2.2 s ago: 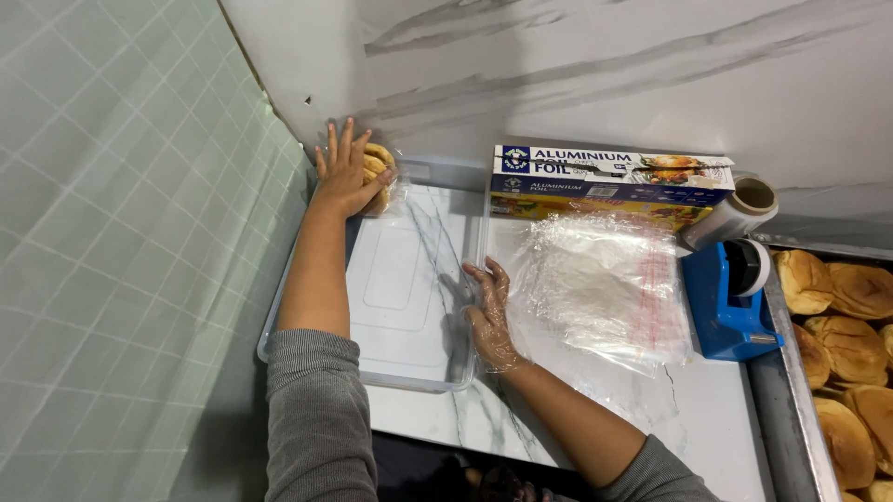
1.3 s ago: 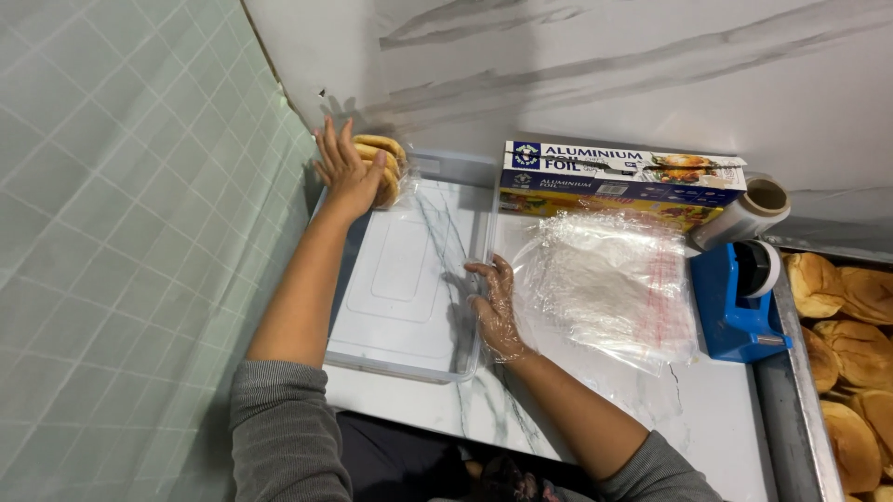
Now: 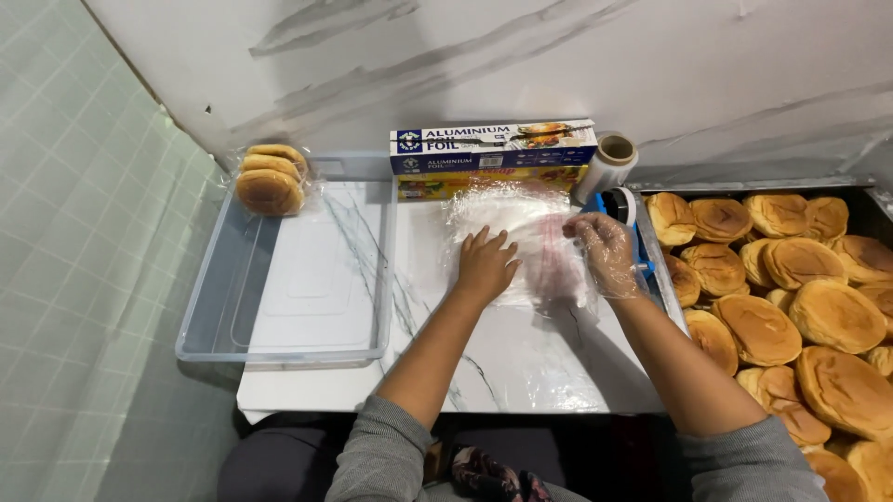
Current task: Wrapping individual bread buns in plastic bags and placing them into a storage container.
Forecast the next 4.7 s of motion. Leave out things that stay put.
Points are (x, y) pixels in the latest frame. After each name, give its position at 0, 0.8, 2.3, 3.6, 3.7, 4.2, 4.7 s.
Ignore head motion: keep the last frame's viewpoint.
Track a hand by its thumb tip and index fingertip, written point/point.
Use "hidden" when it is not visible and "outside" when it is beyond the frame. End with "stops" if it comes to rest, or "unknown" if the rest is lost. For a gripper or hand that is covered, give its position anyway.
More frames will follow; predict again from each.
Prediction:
clear plastic bag: (527, 251) (519, 251) (512, 271) (528, 269) (538, 271) (549, 277) (531, 263)
left hand: (517, 263)/(517, 248) (520, 263)/(519, 256) (501, 253)/(486, 257) (507, 259)/(501, 231) (511, 273)/(508, 242) (514, 293)/(516, 246) (516, 266)/(495, 215)
right hand: (578, 219)/(569, 218) (557, 218)/(544, 222) (537, 253)/(532, 250) (555, 259)/(522, 235) (547, 256)/(517, 239) (547, 239)/(512, 247) (545, 241)/(525, 211)

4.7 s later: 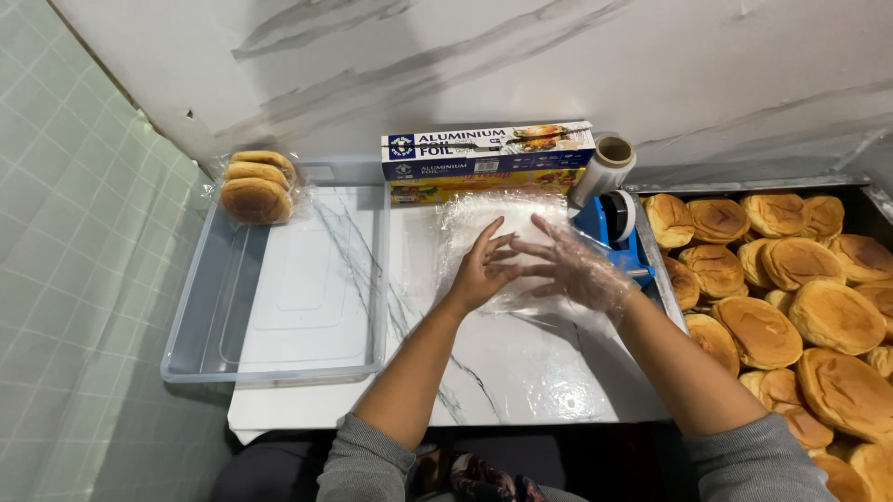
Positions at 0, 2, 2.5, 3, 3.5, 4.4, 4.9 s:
golden bread bun: (834, 315) (829, 272) (574, 241) (539, 273) (524, 260) (498, 259) (478, 235)
clear plastic bag: (537, 268) (507, 264) (506, 264) (526, 286) (531, 277) (521, 273) (508, 230)
left hand: (522, 270)/(500, 218) (442, 234)/(461, 224) (457, 232)/(471, 224) (515, 271)/(511, 248) (515, 278)/(504, 248) (510, 277)/(504, 254) (483, 246)/(478, 231)
right hand: (553, 246)/(531, 214) (811, 249)/(843, 211) (582, 241)/(596, 214) (536, 260)/(539, 233) (540, 268)/(554, 234) (543, 260)/(536, 249) (568, 236)/(573, 228)

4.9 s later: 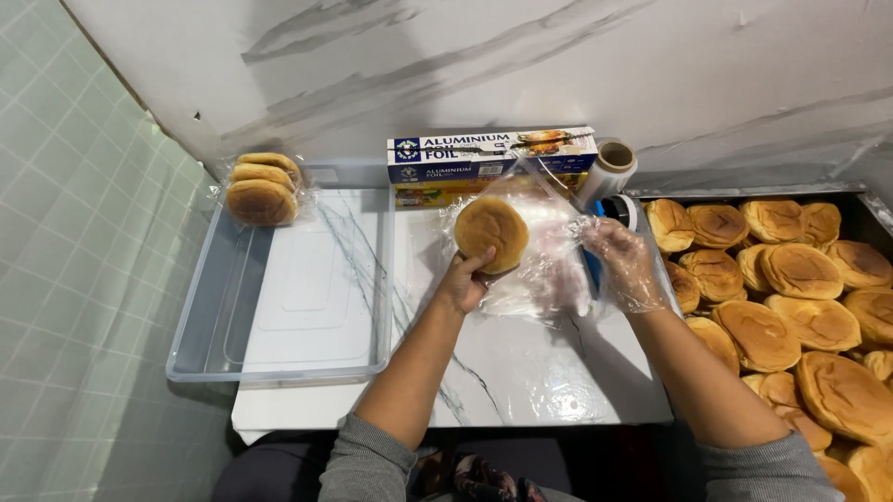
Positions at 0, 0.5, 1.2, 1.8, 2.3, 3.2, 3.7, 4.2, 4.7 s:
golden bread bun: (491, 234) (522, 248) (524, 270) (513, 254) (516, 260) (555, 227) (526, 273) (515, 248) (497, 235)
clear plastic bag: (519, 230) (536, 232) (529, 264) (520, 256) (521, 260) (555, 233) (526, 281) (516, 260) (501, 245)
left hand: (494, 246)/(489, 232) (499, 248)/(496, 231) (497, 237)/(498, 243) (493, 244)/(487, 258) (489, 256)/(479, 274) (519, 261)/(495, 223) (536, 294)/(525, 270) (523, 267)/(510, 246) (509, 246)/(491, 237)
right hand: (579, 236)/(584, 228) (577, 235)/(565, 227) (585, 240)/(574, 244) (563, 248)/(563, 261) (563, 258)/(570, 250) (559, 245)/(561, 226) (527, 264)/(529, 264) (537, 278)/(536, 254) (521, 287)/(523, 264)

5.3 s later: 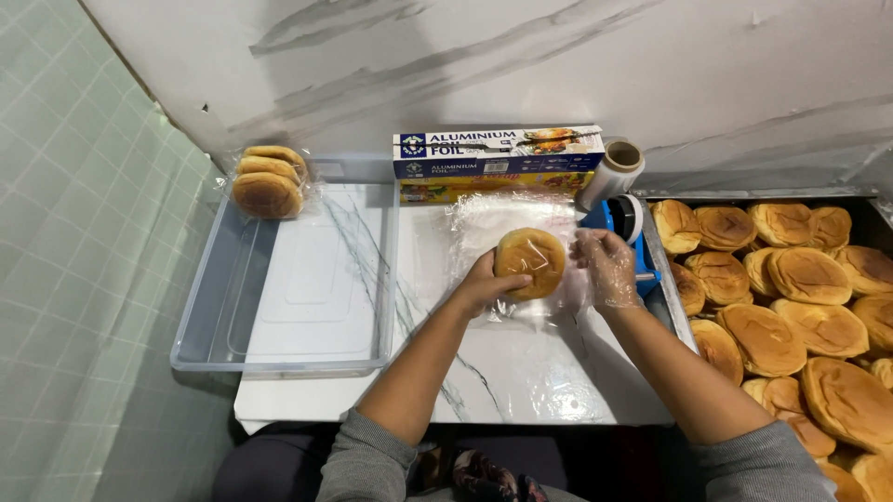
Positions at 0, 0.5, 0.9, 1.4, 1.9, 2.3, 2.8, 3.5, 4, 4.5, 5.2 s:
golden bread bun: (530, 264) (422, 232) (286, 210) (276, 208) (272, 199) (266, 201) (263, 199) (266, 209) stops
clear plastic bag: (533, 266) (426, 229) (291, 211) (281, 210) (273, 202) (266, 204) (263, 201) (265, 211) stops
left hand: (535, 280)/(522, 254) (402, 258)/(420, 222) (284, 228)/(287, 201) (260, 213)/(268, 201) (281, 219)/(244, 176) (312, 222)/(288, 171) (298, 227)/(295, 175) (373, 281)/(380, 261) (367, 301)/(393, 266) (372, 280)/(376, 263) (519, 285)/(522, 271)
right hand: (580, 235)/(578, 233) (535, 280)/(538, 273) (536, 281)/(537, 271) (540, 287)/(536, 268) (542, 287)/(536, 266) (539, 287)/(536, 268) (538, 287)/(536, 266) (536, 286)/(535, 268) (537, 286)/(536, 269) (539, 281)/(537, 271) (559, 260)/(555, 255)

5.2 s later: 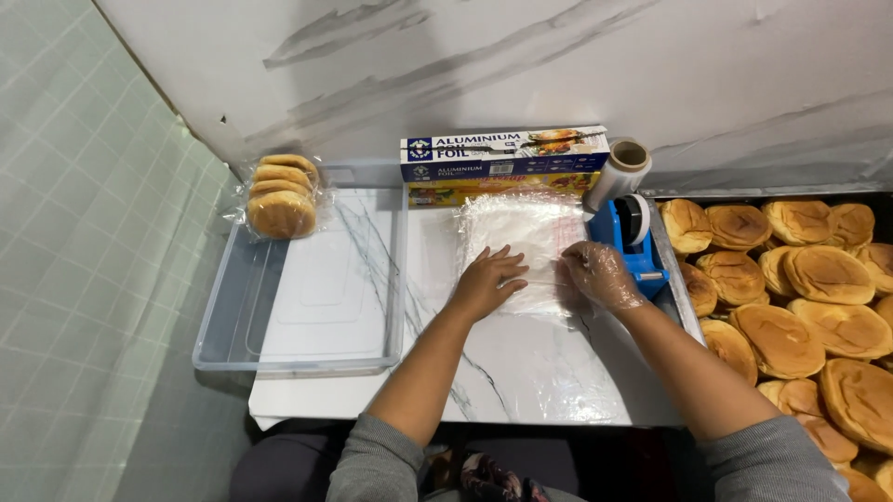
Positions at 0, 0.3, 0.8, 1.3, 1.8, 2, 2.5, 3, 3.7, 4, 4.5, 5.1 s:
clear plastic bag: (530, 255) (530, 253) (534, 250) (532, 249) (533, 246) (530, 242) (528, 252) (536, 270) (534, 274) (535, 277) (532, 273) (528, 280)
left hand: (525, 284)/(528, 270) (520, 280)/(528, 267) (505, 254)/(509, 249) (499, 244)/(501, 246) (493, 246)/(498, 245) (501, 252)/(511, 245) (492, 244)/(469, 219) (523, 269)/(515, 251) (519, 265)/(513, 251) (515, 261)/(508, 258) (516, 262)/(505, 251) (510, 264)/(491, 263)
right hand: (566, 260)/(563, 255) (566, 259)/(563, 255) (579, 240)/(578, 232) (576, 238)/(574, 242) (584, 233)/(580, 238) (576, 233)/(565, 232) (573, 249)/(570, 217) (559, 257)/(572, 244) (556, 254)/(559, 250) (552, 261)/(561, 254) (560, 259)/(557, 249) (562, 252)/(551, 256)

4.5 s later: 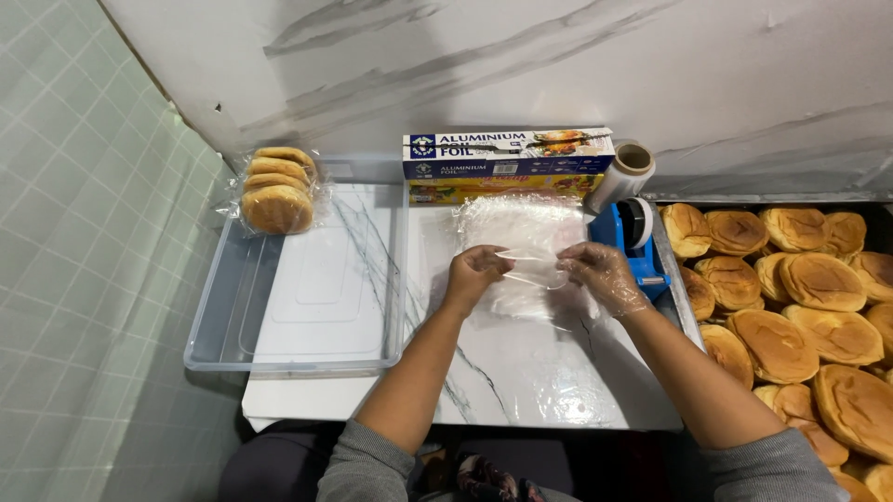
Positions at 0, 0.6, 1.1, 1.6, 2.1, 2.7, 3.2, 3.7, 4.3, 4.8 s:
clear plastic bag: (533, 278) (529, 284) (542, 277) (562, 284) (566, 287) (561, 292) (544, 291) (534, 278) (528, 269) (529, 269)
left hand: (516, 265)/(504, 254) (510, 267)/(491, 266) (508, 259)/(497, 248) (531, 289)/(529, 255) (525, 277)/(531, 251) (521, 268)/(522, 240) (511, 261)/(526, 247) (495, 253)/(516, 242) (473, 245)/(490, 230) (473, 244)/(490, 229)
right hand: (561, 263)/(559, 254) (564, 257)/(552, 260) (594, 249)/(564, 248) (561, 268)/(540, 231) (573, 250)/(526, 255) (563, 252)/(522, 243) (541, 287)/(525, 254) (550, 303)/(530, 252) (823, 270)/(890, 267) (799, 273)/outside

